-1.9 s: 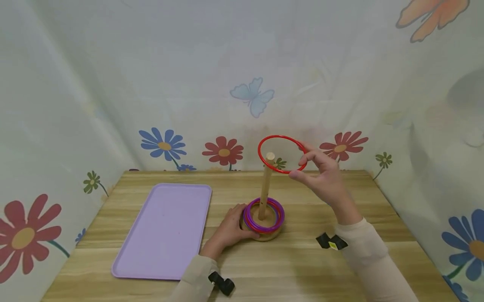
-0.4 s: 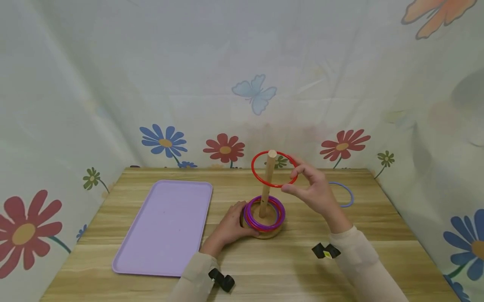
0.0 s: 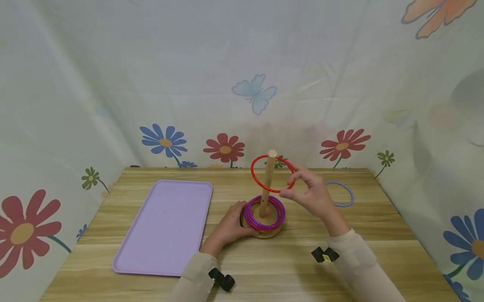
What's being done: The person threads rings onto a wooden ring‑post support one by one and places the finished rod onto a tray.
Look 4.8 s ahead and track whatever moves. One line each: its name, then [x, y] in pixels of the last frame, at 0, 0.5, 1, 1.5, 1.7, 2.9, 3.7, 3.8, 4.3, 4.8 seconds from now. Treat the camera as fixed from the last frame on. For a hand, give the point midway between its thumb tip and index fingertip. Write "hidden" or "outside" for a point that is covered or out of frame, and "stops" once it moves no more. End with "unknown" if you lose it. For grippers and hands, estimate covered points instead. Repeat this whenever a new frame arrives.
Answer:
red plastic ring: [273, 174] [272, 178] [272, 183] [272, 187] [272, 189] [270, 202] [268, 210] stops
right hand: [280, 189] [277, 195] [276, 199] [275, 203] [276, 204] [273, 214] [271, 218] [270, 218] [268, 215] [269, 211]

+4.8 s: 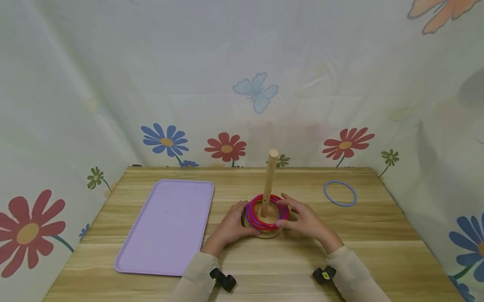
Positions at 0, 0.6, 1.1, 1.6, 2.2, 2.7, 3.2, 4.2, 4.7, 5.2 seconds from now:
right hand: [271, 211] [296, 196] [328, 194] [332, 204] [333, 208] [330, 209] [329, 209] [331, 205] [329, 201] [327, 201]

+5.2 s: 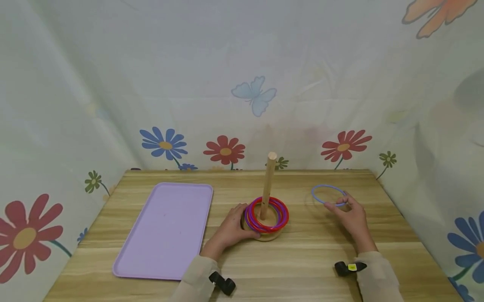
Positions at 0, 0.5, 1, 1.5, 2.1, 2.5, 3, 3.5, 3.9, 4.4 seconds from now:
light blue plastic ring: [330, 195] [330, 195] [327, 194] [325, 191] [323, 183] [324, 179] [323, 178] [323, 160] [305, 148] [290, 149]
right hand: [325, 203] [325, 202] [322, 201] [322, 199] [322, 192] [323, 188] [323, 187] [323, 171] [307, 157] [292, 158]

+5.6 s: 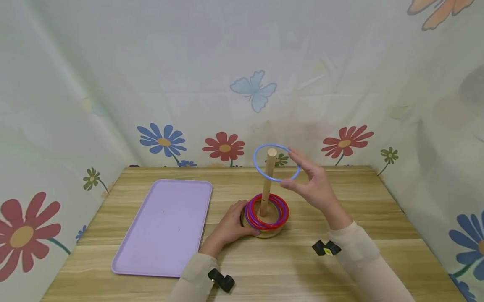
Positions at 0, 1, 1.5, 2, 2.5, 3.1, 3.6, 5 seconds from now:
light blue plastic ring: [277, 163] [281, 182] [280, 188] [275, 193] [271, 203] [269, 209] stops
left hand: [250, 214] [249, 214] [251, 215] [250, 214] [251, 214] [250, 214] [250, 214] [230, 199]
right hand: [279, 167] [282, 186] [281, 191] [277, 196] [273, 203] [270, 207] [270, 206] [256, 185]

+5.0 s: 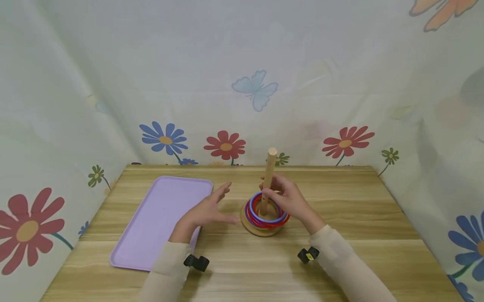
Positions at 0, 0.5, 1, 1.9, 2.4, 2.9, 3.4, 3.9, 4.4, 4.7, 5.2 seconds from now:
lavender plastic tray: [166, 221] [166, 221] [166, 221] [168, 223] [174, 222] [185, 221] [199, 220] [209, 219] [224, 219] [232, 219] [244, 220]
left hand: [231, 197] [170, 182] [136, 200] [137, 213] [142, 213] [152, 213] [167, 212] [176, 211] [191, 212] [199, 211] [211, 212]

